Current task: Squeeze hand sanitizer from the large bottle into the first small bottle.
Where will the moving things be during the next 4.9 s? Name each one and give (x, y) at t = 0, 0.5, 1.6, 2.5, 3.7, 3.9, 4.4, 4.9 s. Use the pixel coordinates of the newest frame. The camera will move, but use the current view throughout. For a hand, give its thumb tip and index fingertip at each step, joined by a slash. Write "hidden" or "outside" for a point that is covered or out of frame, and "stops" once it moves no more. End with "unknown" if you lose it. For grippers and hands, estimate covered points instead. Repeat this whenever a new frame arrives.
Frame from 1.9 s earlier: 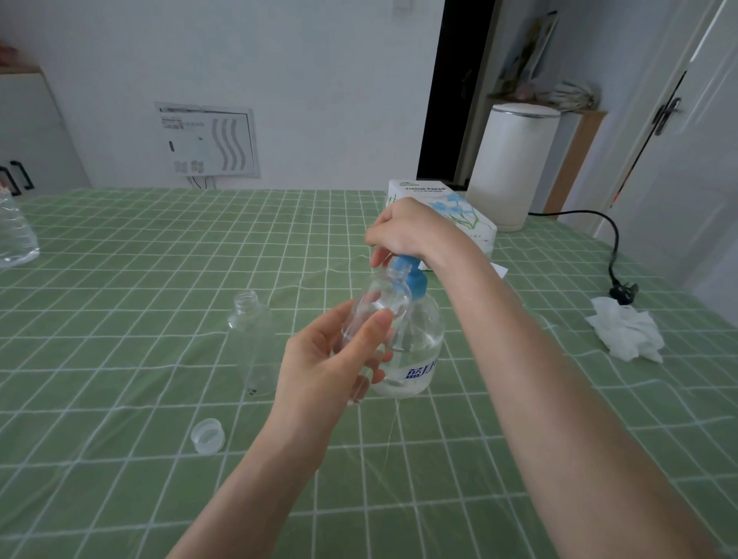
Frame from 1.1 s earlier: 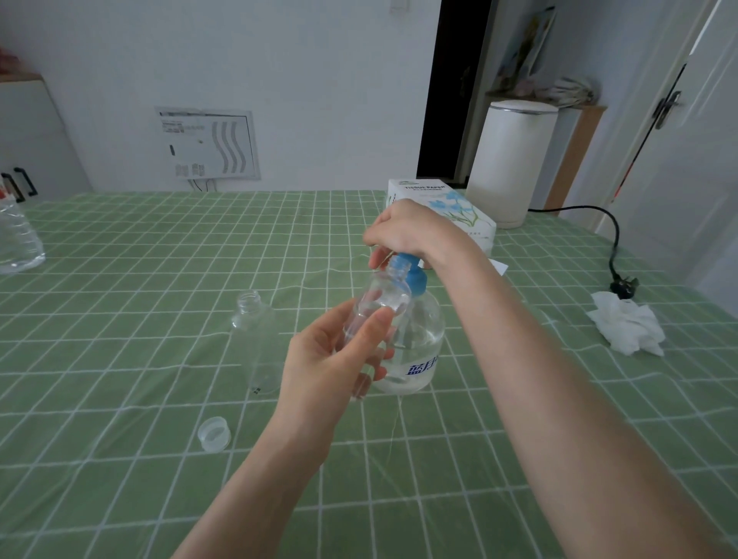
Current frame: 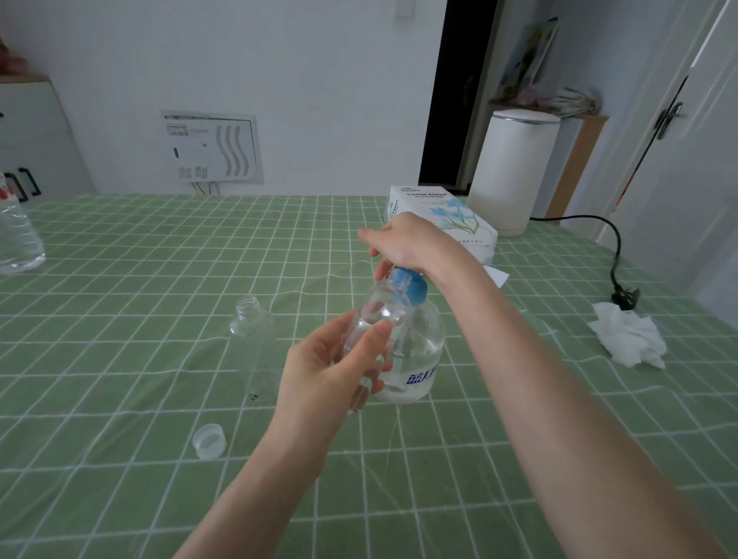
right hand: (361, 228)/(373, 252) (374, 254)/(374, 260) (376, 238)/(375, 244) (378, 232)/(380, 242) (374, 252)/(372, 257) (381, 236)/(377, 242) (376, 255)/(376, 261) (377, 247)/(372, 249)

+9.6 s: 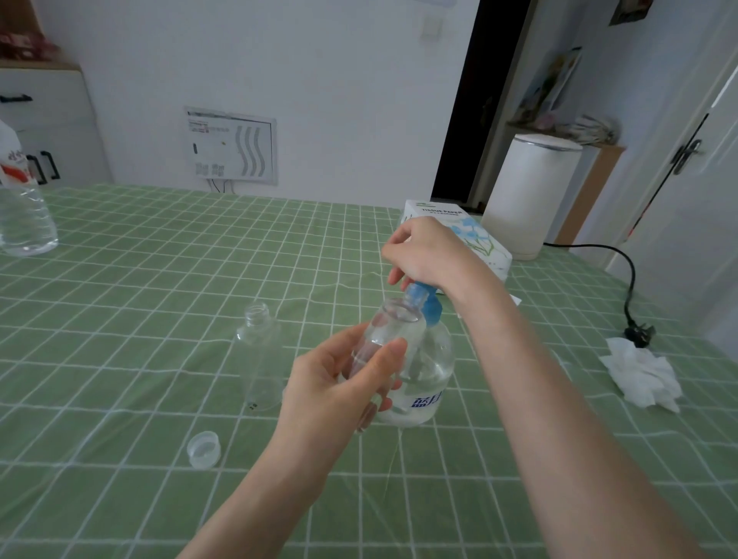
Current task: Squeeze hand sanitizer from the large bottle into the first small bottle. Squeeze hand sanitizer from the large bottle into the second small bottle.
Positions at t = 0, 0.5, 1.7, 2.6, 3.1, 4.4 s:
small clear plastic bottle: (382, 350) (381, 353) (381, 352) (381, 355) (373, 363) (148, 369)
left hand: (405, 348)/(412, 331) (409, 354)/(413, 325) (403, 351)/(411, 331) (407, 359)/(391, 316) (401, 373)/(371, 325) (176, 365)/(126, 331)
right hand: (393, 255)/(386, 261) (389, 276)/(389, 277) (393, 259)/(389, 259) (387, 235)/(375, 241) (409, 256)/(394, 281) (423, 259)/(400, 302)

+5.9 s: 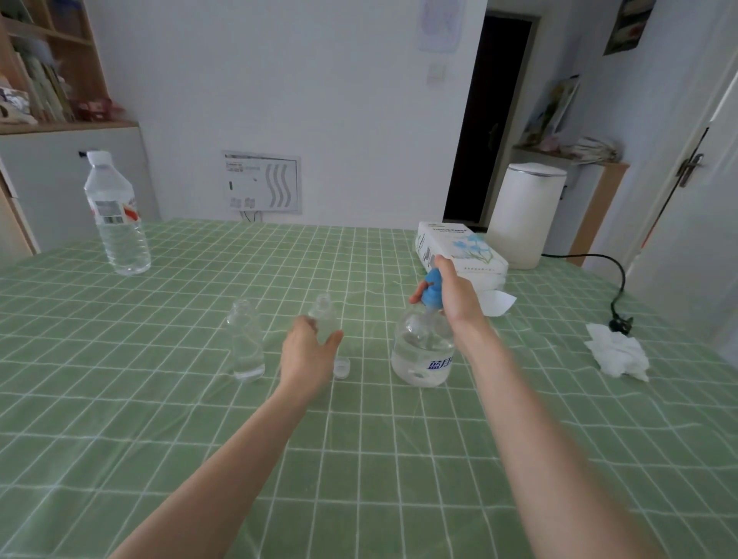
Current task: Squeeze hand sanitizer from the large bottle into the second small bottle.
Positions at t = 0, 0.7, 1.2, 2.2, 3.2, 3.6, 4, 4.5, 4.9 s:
small clear plastic bottle: (323, 328) (406, 326) (406, 314) (409, 315) (405, 320) (408, 318) (406, 321) (406, 317) (407, 323)
left hand: (337, 329)/(312, 318) (423, 327)/(407, 307) (426, 312)/(417, 301) (427, 315)/(425, 300) (422, 316)/(421, 306) (422, 314)/(421, 300) (422, 316)/(422, 305) (421, 312)/(417, 300) (422, 319)/(422, 307)
right hand: (435, 260)/(418, 302) (431, 257)/(414, 289) (427, 252)/(423, 274) (405, 236)/(406, 268) (398, 261)/(402, 287) (398, 243)/(402, 275) (400, 265)/(404, 283) (406, 262)/(403, 278) (409, 273)/(405, 283)

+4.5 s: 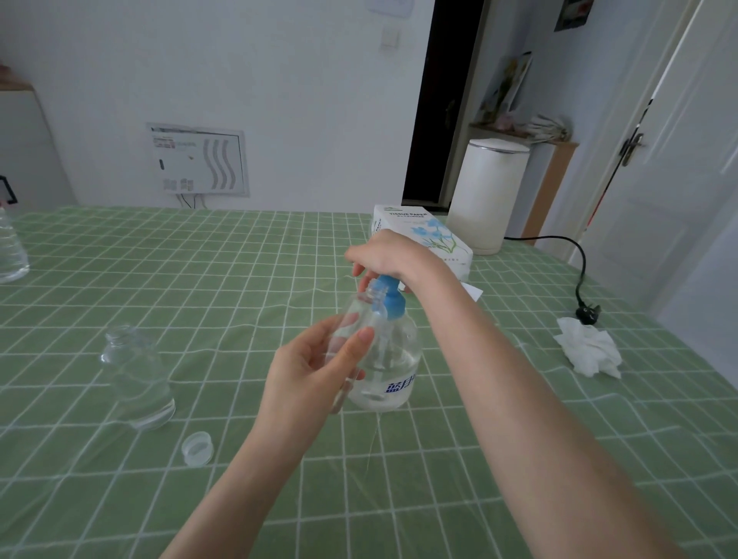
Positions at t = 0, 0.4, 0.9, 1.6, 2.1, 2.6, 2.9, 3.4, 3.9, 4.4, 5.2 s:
left hand: (371, 336)/(367, 313) (373, 344)/(373, 322) (367, 336)/(372, 317) (369, 336)/(373, 317) (371, 341)/(372, 322) (371, 335)/(375, 317) (371, 339)/(375, 322) (376, 335)/(379, 318) (378, 338)/(378, 321) (375, 340)/(380, 326) (374, 342)/(378, 329)
right hand: (356, 259)/(353, 277) (360, 272)/(357, 283) (363, 260)/(356, 276) (360, 260)/(358, 271) (359, 275)/(357, 282) (356, 267)/(353, 281) (356, 275)/(354, 285) (353, 267)/(350, 280) (348, 269)/(346, 280) (350, 277)/(349, 289) (356, 275)/(354, 285)

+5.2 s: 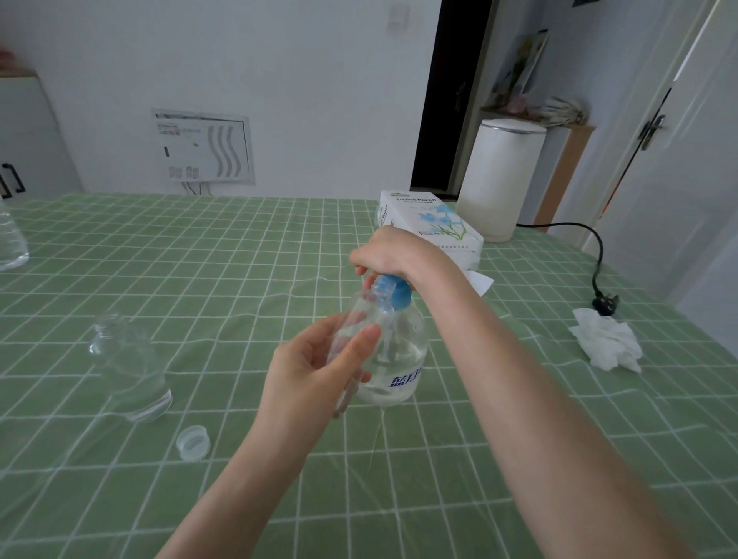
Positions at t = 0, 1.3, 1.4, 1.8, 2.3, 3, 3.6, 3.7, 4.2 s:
left hand: (376, 334)/(382, 320) (378, 328)/(383, 309) (375, 327)/(381, 307) (378, 332)/(381, 312) (376, 329)/(381, 315) (378, 328)/(382, 308) (377, 326)/(377, 304) (374, 329)/(377, 304) (377, 332)/(383, 316)
right hand: (359, 263)/(357, 273) (359, 249)/(360, 262) (356, 251)/(355, 264) (363, 255)/(360, 267) (363, 256)/(360, 266) (363, 252)/(359, 264) (367, 245)/(361, 255) (365, 247)/(360, 259) (362, 256)/(360, 268)

